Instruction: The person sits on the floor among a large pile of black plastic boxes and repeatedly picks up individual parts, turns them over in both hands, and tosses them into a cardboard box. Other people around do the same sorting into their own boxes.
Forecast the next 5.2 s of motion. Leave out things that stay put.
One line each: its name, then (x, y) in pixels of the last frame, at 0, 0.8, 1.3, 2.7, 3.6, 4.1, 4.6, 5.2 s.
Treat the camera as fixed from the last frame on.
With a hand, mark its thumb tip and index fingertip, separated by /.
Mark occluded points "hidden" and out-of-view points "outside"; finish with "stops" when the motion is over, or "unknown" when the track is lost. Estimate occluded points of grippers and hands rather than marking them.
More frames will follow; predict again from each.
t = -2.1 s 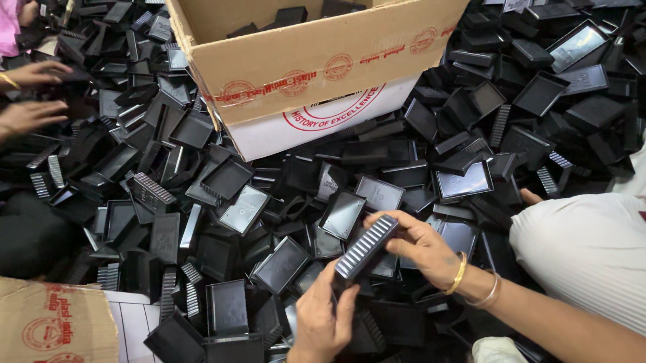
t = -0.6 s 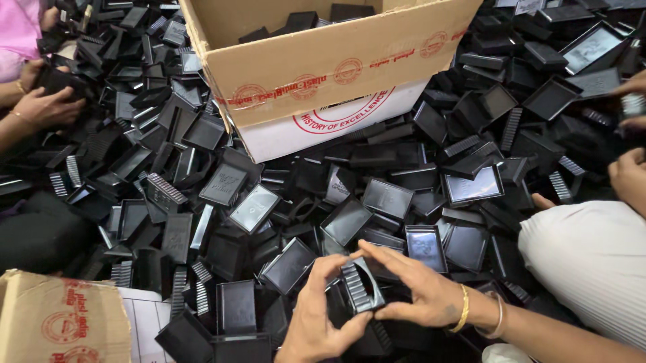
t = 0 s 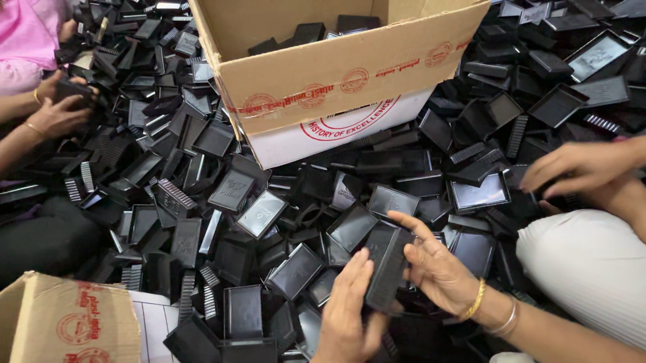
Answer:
black plastic box with ribbed edge: (387, 265) (281, 0) hidden hidden hidden hidden hidden hidden
black plastic box with ribbed edge: hidden hidden hidden (272, 271) (382, 270) (387, 258) hidden hidden
left hand: (386, 305)/(364, 263) (264, 153)/(222, 104) (265, 273)/(245, 256) (310, 306)/(305, 249) (398, 299)/(364, 249) (379, 284)/(366, 259) (312, 281)/(294, 243) (326, 266)/(291, 249)
right hand: (406, 255)/(386, 221) (419, 252)/(419, 218) (417, 234)/(430, 216) (427, 226)/(442, 214) (399, 293)/(380, 232) (406, 248)/(393, 226) (405, 63)/(414, 0) (392, 253)/(401, 231)

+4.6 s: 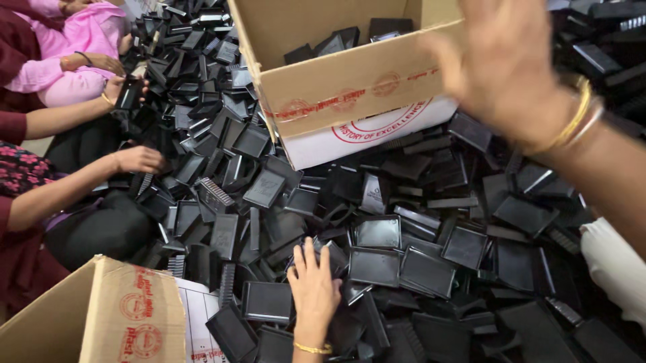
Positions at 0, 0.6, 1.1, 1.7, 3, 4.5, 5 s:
black plastic box with ribbed edge: hidden (334, 262) (310, 278) (318, 258) (389, 248) hidden hidden
black plastic box with ribbed edge: hidden hidden hidden hidden hidden (268, 243) (405, 269)
left hand: (338, 280)/(322, 242) (352, 265)/(318, 247) (317, 262)/(303, 248) (334, 270)/(304, 228) (392, 280)/(368, 242) (272, 272)/(262, 253) (419, 312)/(386, 259)
right hand: (436, 66)/(445, 5) (420, 257)/(429, 234) (417, 236)/(426, 222) (421, 233)/(422, 208) (406, 265)/(403, 209) (409, 253)/(411, 229) (410, 249)/(404, 214)

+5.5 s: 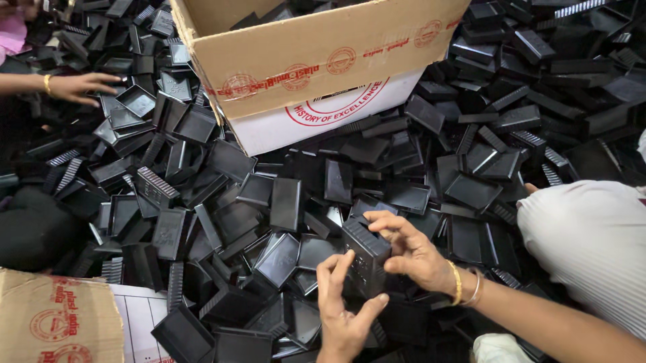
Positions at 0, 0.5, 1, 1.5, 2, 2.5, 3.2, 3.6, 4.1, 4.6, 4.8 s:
black plastic box with ribbed edge: (365, 256) (363, 254) (302, 215) hidden hidden hidden hidden hidden hidden hidden hidden
flat black plastic box: (286, 204) (286, 204) (286, 204) (266, 193) outside hidden hidden hidden hidden hidden hidden
black plastic box with ribbed edge: hidden hidden hidden hidden hidden (254, 272) (345, 253) (346, 263) (351, 261) (348, 232) hidden
left hand: (384, 299)/(350, 253) (370, 281)/(342, 254) (283, 245)/(266, 222) (303, 209)/(273, 183) (225, 96)/(210, 44) (246, 279)/(236, 270) (334, 278)/(330, 243) (358, 289)/(335, 249) (372, 300)/(347, 250) (325, 267)/(301, 243) (299, 257)/(272, 241)
right hand: (387, 269)/(372, 229) (382, 237)/(367, 212) (369, 270)/(363, 233) (378, 279)/(378, 263) (369, 270)/(375, 245) (373, 260)/(343, 252) (365, 236)/(358, 216) (367, 257)/(354, 207) (374, 243)/(362, 205) (391, 217)/(370, 198) (380, 66)/(403, 2)

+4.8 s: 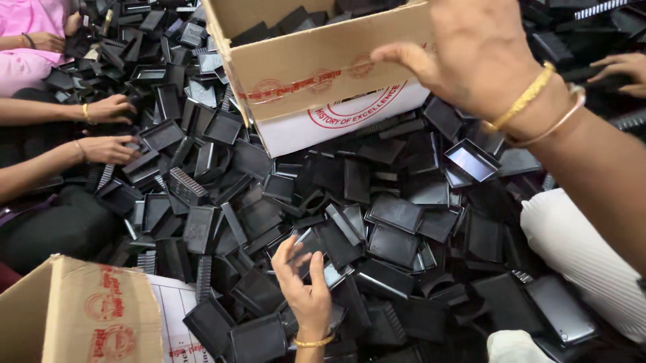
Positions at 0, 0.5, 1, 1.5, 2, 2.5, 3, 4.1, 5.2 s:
black plastic box with ribbed edge: hidden hidden hidden hidden (347, 173) (376, 238) (381, 255) (368, 257) hidden
left hand: (317, 254)/(292, 238) (326, 248)/(316, 234) (316, 255)/(302, 240) (295, 256)/(283, 245) (331, 246)/(323, 230) (329, 240)/(331, 210) (374, 298)/(363, 265) (379, 291)/(368, 253) (304, 263)/(295, 235)
right hand: (397, 70)/(419, 10) outside/(611, 100) outside (448, 190)/(487, 155) (362, 210)/(359, 147) (386, 247)/(376, 185) (385, 247)/(372, 211) (384, 283)/(373, 221) (378, 92)/(391, 14)

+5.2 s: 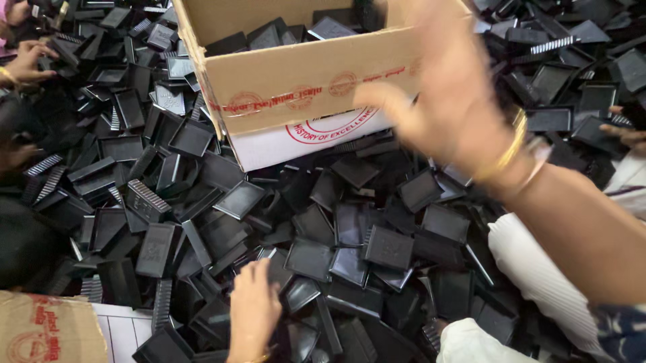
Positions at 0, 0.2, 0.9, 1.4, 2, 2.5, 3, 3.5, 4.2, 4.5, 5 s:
black plastic box with ribbed edge: hidden hidden hidden hidden hidden (356, 220) (343, 244) (351, 250) (352, 246) (355, 249) (332, 107)
left hand: (275, 282)/(267, 252) (278, 296)/(274, 256) (355, 303)/(337, 260) (345, 292)/(325, 257) (312, 267)/(301, 252) (345, 280)/(323, 256) (344, 280)/(313, 262) (342, 296)/(328, 252) (346, 289)/(332, 250) (345, 281)/(330, 247) (291, 261)/(271, 241)
right hand: (360, 111)/(375, 36) (376, 268)/(347, 223) (369, 292)/(345, 225) (363, 272)/(348, 228) (367, 181)/(352, 148) (386, 234)/(367, 189) (360, 254)/(354, 199) (371, 274)/(356, 200) (375, 263)/(364, 201) (368, 240)/(356, 201) (376, 141)/(383, 105)

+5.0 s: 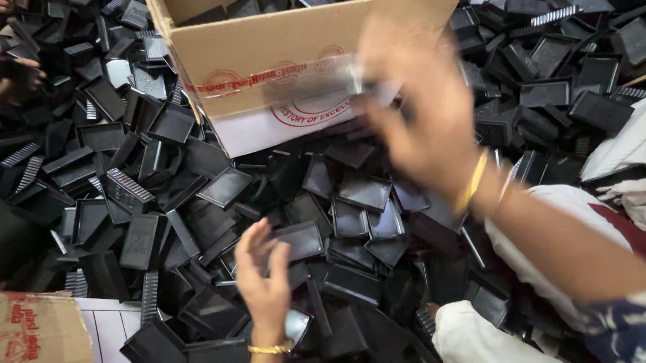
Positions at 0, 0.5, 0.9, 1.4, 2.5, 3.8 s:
black plastic tray lid: hidden (363, 194) (372, 183) (366, 192) (342, 263) hidden
black plastic box with ribbed edge: hidden hidden hidden (317, 281) (323, 266) hidden
left hand: (283, 249)/(262, 229) (272, 276)/(245, 243) (354, 295)/(345, 265) (324, 294)/(333, 278) (338, 289)/(301, 255) (333, 301)/(339, 285)
right hand: (367, 122)/(373, 82) (369, 218)/(371, 195) (385, 203)/(374, 163) (372, 214)/(370, 166) (356, 298)/(327, 223) (350, 227)/(360, 194)

